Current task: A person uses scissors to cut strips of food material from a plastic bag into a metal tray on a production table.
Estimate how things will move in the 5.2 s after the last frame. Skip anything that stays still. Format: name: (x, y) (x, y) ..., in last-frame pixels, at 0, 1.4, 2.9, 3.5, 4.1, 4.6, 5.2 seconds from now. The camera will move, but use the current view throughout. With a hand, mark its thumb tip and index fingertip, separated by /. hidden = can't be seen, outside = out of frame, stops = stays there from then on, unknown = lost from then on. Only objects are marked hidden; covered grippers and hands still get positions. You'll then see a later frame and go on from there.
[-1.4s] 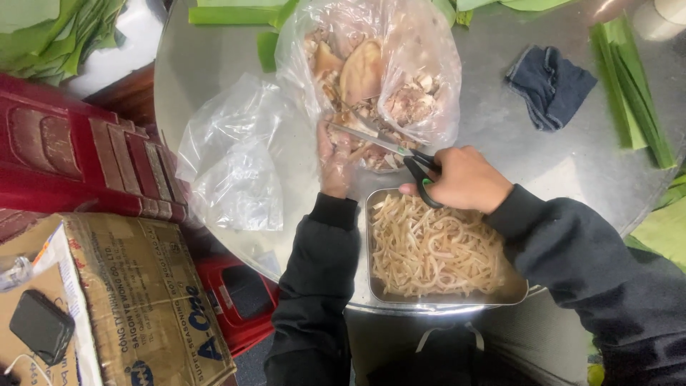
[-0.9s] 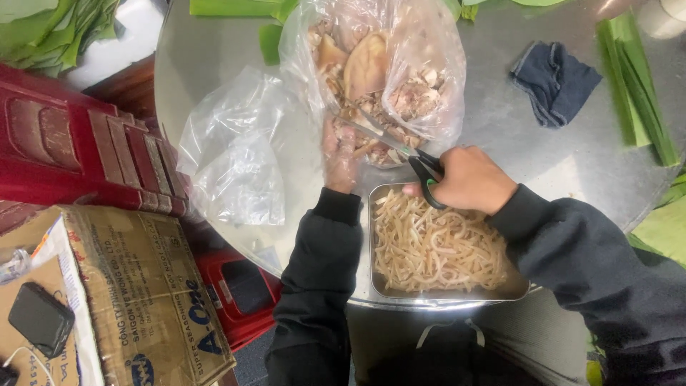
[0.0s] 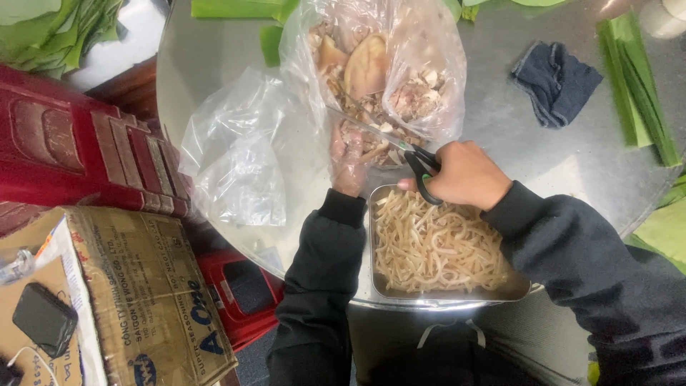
black-handled scissors: (405, 147) (417, 148) (413, 150) (411, 148) (401, 140) (395, 131) (411, 144)
piece of cooked pork skin: (366, 146) (357, 134) (366, 146) (372, 147) (375, 146) (367, 134) (354, 128)
left hand: (359, 125)/(346, 107) (352, 134)/(336, 113) (356, 126)/(341, 107) (363, 126)/(347, 108) (370, 127)/(361, 107) (361, 125)/(354, 115) (350, 131)/(334, 107)
right hand: (397, 188)/(437, 190) (418, 194)/(446, 182) (415, 191)/(447, 192) (403, 192)/(445, 192) (392, 183)/(433, 184) (419, 168)/(433, 177) (408, 191)/(441, 178)

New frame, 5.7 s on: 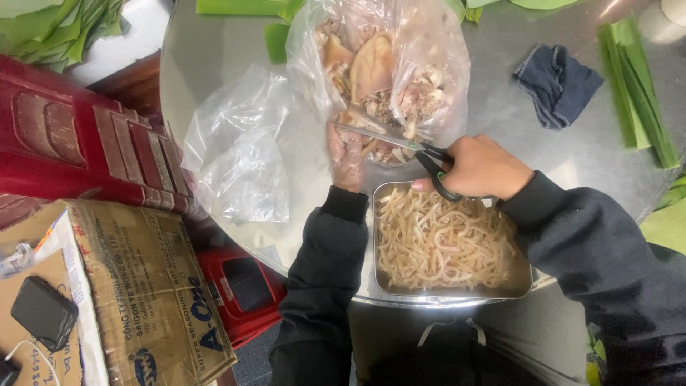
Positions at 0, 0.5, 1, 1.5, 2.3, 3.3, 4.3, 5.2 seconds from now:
black-handled scissors: (416, 147) (416, 151) (413, 153) (412, 151) (409, 146) (397, 133) (437, 93) (424, 150)
piece of cooked pork skin: (359, 129) (362, 136) (361, 131) (363, 137) (376, 146) (378, 145) (351, 126) (360, 132)
left hand: (358, 127)/(341, 107) (349, 124)/(336, 106) (354, 129)/(337, 109) (349, 121)/(334, 106) (362, 129)/(367, 128) (372, 123)/(379, 131) (350, 127)/(332, 109) (369, 141)/(346, 117)
right hand: (413, 191)/(447, 182) (417, 193)/(454, 192) (409, 198)/(453, 195) (410, 192)/(456, 191) (405, 190)/(448, 187) (397, 176)/(438, 173) (430, 147)/(468, 147) (428, 203)/(455, 174)

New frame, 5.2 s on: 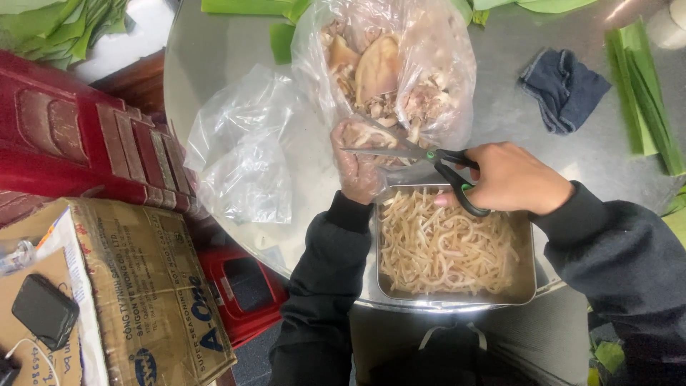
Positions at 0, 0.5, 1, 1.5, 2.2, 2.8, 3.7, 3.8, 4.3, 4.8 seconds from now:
black-handled scissors: (430, 154) (429, 154) (425, 154) (423, 162) (419, 163) (414, 164) (412, 155) (411, 155) (411, 150) (412, 148)
piece of cooked pork skin: (366, 135) (368, 135) (370, 138) (370, 143) (374, 148) (372, 150) (381, 153) (382, 153) (383, 153) (378, 151)
left hand: (375, 145)/(352, 120) (375, 145)/(353, 120) (355, 135)/(338, 108) (351, 126)/(344, 105) (352, 133)/(353, 111) (349, 131)/(342, 107) (359, 128)/(363, 111) (360, 131)/(364, 112) (368, 123)/(378, 121) (364, 133)/(372, 136)
right hand: (433, 208)/(461, 180) (435, 210)/(461, 178) (432, 202)/(462, 184) (422, 205)/(459, 203) (417, 208)/(461, 208) (407, 210)/(458, 206) (406, 206)/(455, 202) (407, 204)/(456, 199) (406, 200)/(456, 191) (402, 192)/(456, 188)

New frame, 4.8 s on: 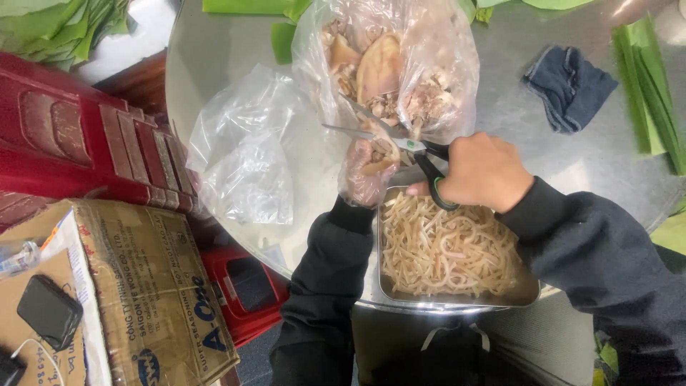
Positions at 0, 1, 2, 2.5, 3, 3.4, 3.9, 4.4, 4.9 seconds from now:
black-handled scissors: (414, 146) (418, 140) (468, 117) (498, 195) (553, 213) (531, 197) (476, 200) (448, 196) (433, 160)
piece of cooked pork skin: (379, 149) (365, 146) (351, 128) (356, 130) (366, 145) (400, 152) (416, 197) (386, 190) (373, 130)
left hand: (366, 131)/(373, 134) (371, 138)/(369, 153) (345, 126)/(336, 109) (361, 132)/(343, 108) (376, 147)/(358, 135) (416, 137)/(400, 131) (454, 171)/(416, 189) (409, 173)/(378, 190) (386, 119)/(360, 121)
right hand: (404, 191)/(458, 186) (427, 177)/(469, 165) (461, 170)/(491, 169) (505, 248)/(529, 251) (535, 265)/(539, 234) (517, 252)/(527, 227) (473, 256)/(506, 250) (445, 246)/(476, 227) (430, 213)/(463, 224)

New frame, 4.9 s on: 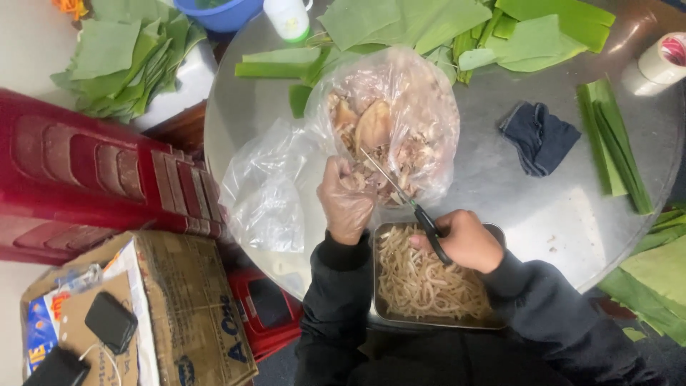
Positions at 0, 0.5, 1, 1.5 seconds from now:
black-handled scissors: (411, 202) (397, 188) (396, 188) (395, 194)
piece of cooked pork skin: (360, 180) (351, 168) (351, 166) (351, 176)
left hand: (371, 171)/(349, 175) (366, 166)/(343, 161) (374, 162)/(358, 146) (366, 172)/(355, 156)
right hand: (408, 244)/(437, 254) (394, 224)/(419, 239) (392, 227)/(416, 243) (389, 232)/(413, 245)

